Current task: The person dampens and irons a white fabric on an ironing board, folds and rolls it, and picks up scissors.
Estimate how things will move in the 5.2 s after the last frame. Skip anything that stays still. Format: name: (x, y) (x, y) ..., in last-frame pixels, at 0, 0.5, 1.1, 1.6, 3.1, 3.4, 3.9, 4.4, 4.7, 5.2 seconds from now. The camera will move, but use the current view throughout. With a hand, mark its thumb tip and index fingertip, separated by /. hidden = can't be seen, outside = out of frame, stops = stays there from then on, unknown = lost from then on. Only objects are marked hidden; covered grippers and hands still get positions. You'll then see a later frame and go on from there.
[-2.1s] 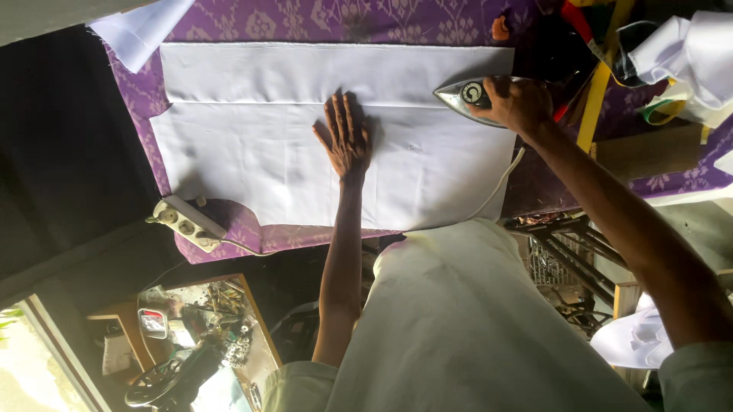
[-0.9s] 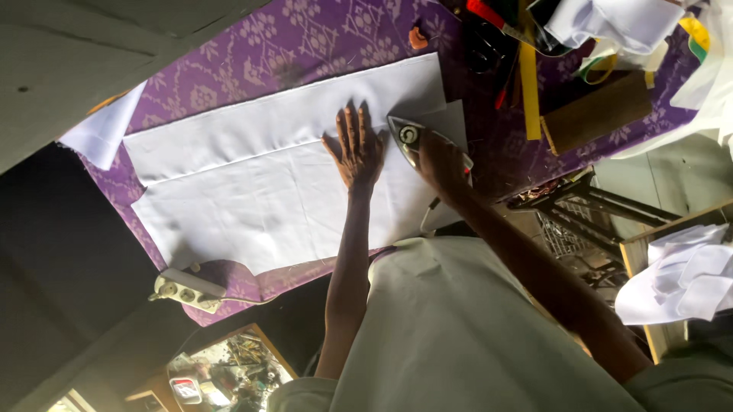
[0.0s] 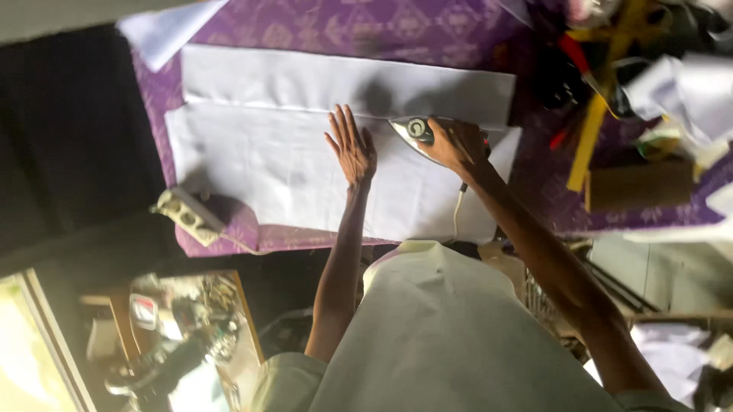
clothes iron: (433, 137) (342, 113) (244, 96) (313, 103) (404, 136) (473, 136) (486, 163) (513, 149) (517, 156) (671, 179)
left hand: (366, 129)/(348, 105) (247, 111)/(219, 103) (191, 117)/(176, 107) (221, 101)/(196, 92) (340, 115)/(328, 90) (348, 116)/(337, 90) (447, 137)/(457, 108) (477, 136)/(484, 103) (474, 141)/(485, 109) (469, 147)/(483, 120)
right hand: (419, 139)/(434, 127) (310, 120)/(322, 100) (194, 101)/(200, 89) (279, 107)/(284, 82) (389, 140)/(401, 116) (455, 129)/(479, 114) (483, 152)/(508, 150) (511, 137)/(543, 137) (521, 146)/(553, 146) (678, 189)/(676, 203)

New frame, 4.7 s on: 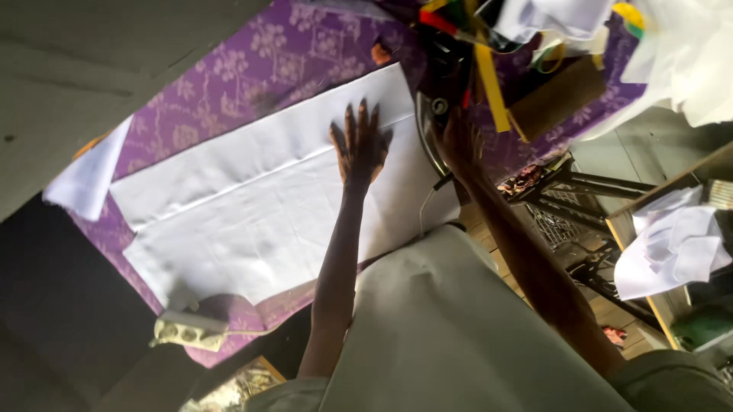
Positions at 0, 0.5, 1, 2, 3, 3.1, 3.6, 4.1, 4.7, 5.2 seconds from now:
clothes iron: (439, 128) (576, 83) (579, 92) (549, 118) stops
white fabric panel: (289, 189) (289, 189) (289, 189) (302, 195) (255, 202) (272, 245) (298, 190) (300, 195) (286, 206) (282, 221)
left hand: (387, 139)/(379, 109) (387, 145)/(384, 118) (231, 174)/(209, 159) (172, 186)/(137, 167) outside/(4, 361) (42, 388)/(54, 396) (226, 323)/(230, 313) (221, 319)/(224, 314) (250, 291)/(234, 280) (262, 263)/(236, 253)
right hand: (430, 122)/(456, 107) (569, 92)/(577, 104) (592, 98)/(601, 97) (377, 98)/(370, 84) (479, 98)/(489, 101) (498, 155)/(483, 151) (450, 199)/(443, 199) (451, 197)/(449, 192) (362, 224)/(347, 204) (311, 263)/(290, 270)

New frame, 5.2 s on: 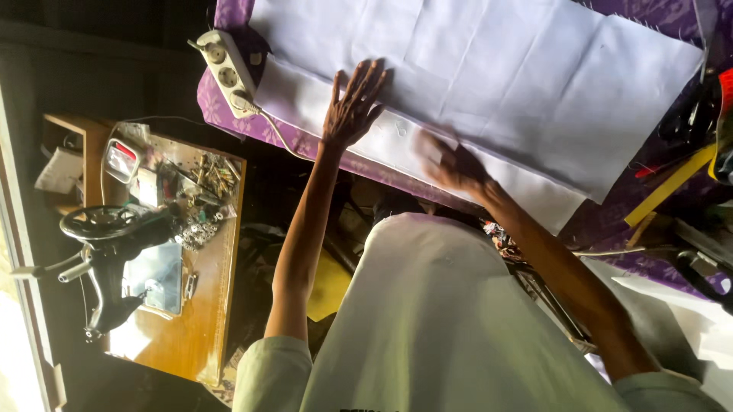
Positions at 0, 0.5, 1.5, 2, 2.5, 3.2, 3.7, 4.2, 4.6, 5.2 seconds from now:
white fabric panel: (464, 97) (464, 97) (467, 99) (477, 82) (473, 69) (479, 84) (475, 76) (479, 75) (480, 110) (489, 62)
left hand: (386, 106)/(386, 72) (409, 102)/(407, 70) (350, 164)/(346, 136) (340, 82)/(336, 76) (421, 136)/(433, 109) (335, 108)/(337, 77) (287, 87)/(306, 70) (280, 73)/(289, 72) outside outside
right hand: (426, 154)/(420, 142) (417, 134)/(422, 102) (531, 211)/(532, 205) (576, 162)/(578, 158) (503, 171)/(520, 148) (562, 196)/(562, 187) (564, 207)/(560, 205) (618, 201)/(612, 198) (711, 173)/(702, 170) (693, 89)/(682, 89)

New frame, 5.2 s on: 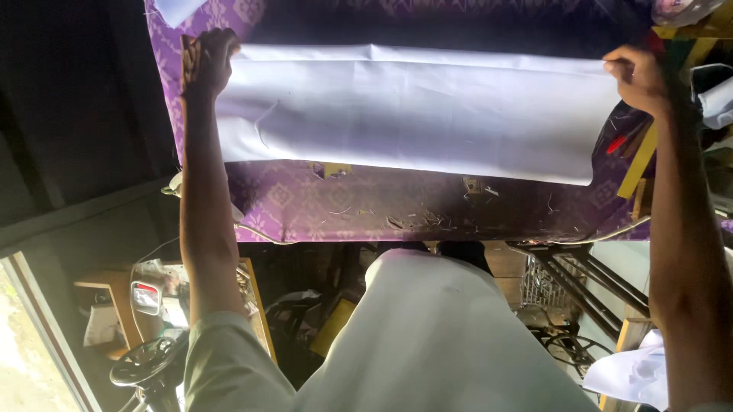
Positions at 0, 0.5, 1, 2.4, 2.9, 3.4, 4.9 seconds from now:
white fabric panel: (412, 112) (425, 58) (408, 104) (410, 117) stops
left hand: (232, 44)/(233, 51) (166, 69)/(152, 72) (252, 178)/(251, 166) (288, 181)/(254, 177) (284, 178)/(246, 176) (293, 177)/(258, 165) (400, 180)/(380, 154)
right hand: (609, 66)/(601, 68) outside (554, 200)/(557, 186) (488, 210)/(502, 182) (494, 209)/(505, 182) (481, 209)/(488, 181) (509, 208)/(526, 180)

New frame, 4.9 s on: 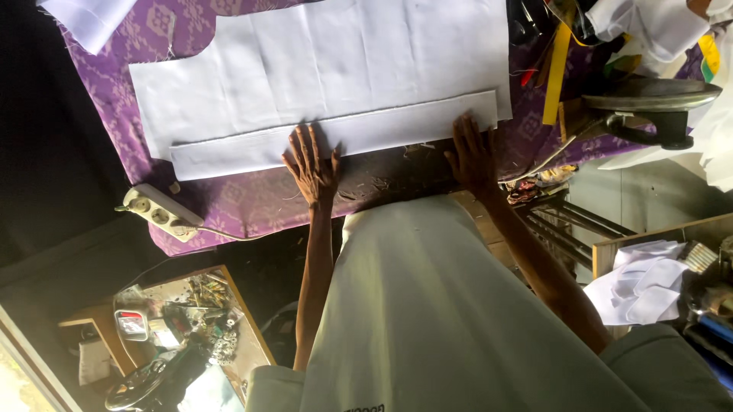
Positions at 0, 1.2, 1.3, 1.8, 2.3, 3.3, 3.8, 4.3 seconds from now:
left hand: (338, 148)/(311, 127) (397, 170)/(386, 140) (397, 171)/(386, 141) (398, 177)/(385, 147) (307, 166)/(284, 150) (424, 150)/(427, 121) (311, 163)/(295, 144) (240, 176)/(209, 178)
right hand: (444, 152)/(454, 122) (444, 159)/(451, 130) (445, 160)/(452, 132) (446, 162)/(451, 135) (446, 161)/(452, 135) (459, 158)/(469, 129) stops

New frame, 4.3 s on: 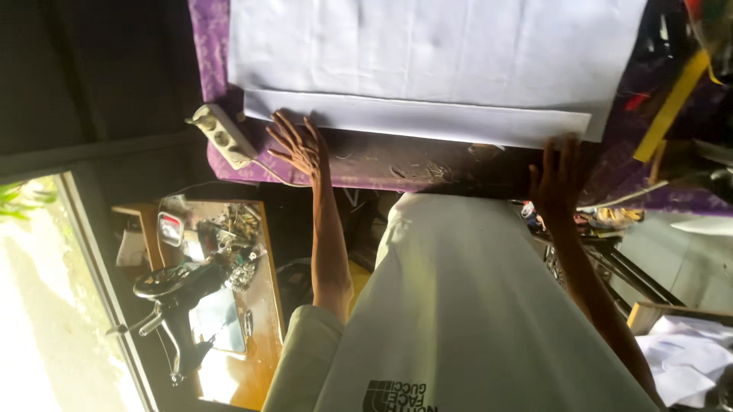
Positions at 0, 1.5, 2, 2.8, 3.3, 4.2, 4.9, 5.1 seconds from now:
white fabric panel: (424, 59) (413, 75) (410, 73) (418, 80) (411, 70) stops
left hand: (305, 118)/(277, 112) (371, 145)/(369, 141) (381, 141)/(382, 133) (343, 152)/(322, 127) (369, 128)/(366, 122) (460, 141)/(460, 130) (464, 158)/(468, 154) (472, 145)/(474, 136)
right hand: (529, 164)/(547, 139) (536, 163)/(534, 159) (531, 165)/(532, 154) (537, 169)/(531, 156) (552, 144)/(550, 141) (547, 155)/(551, 145) (543, 165)/(540, 159) (546, 154)/(547, 149)

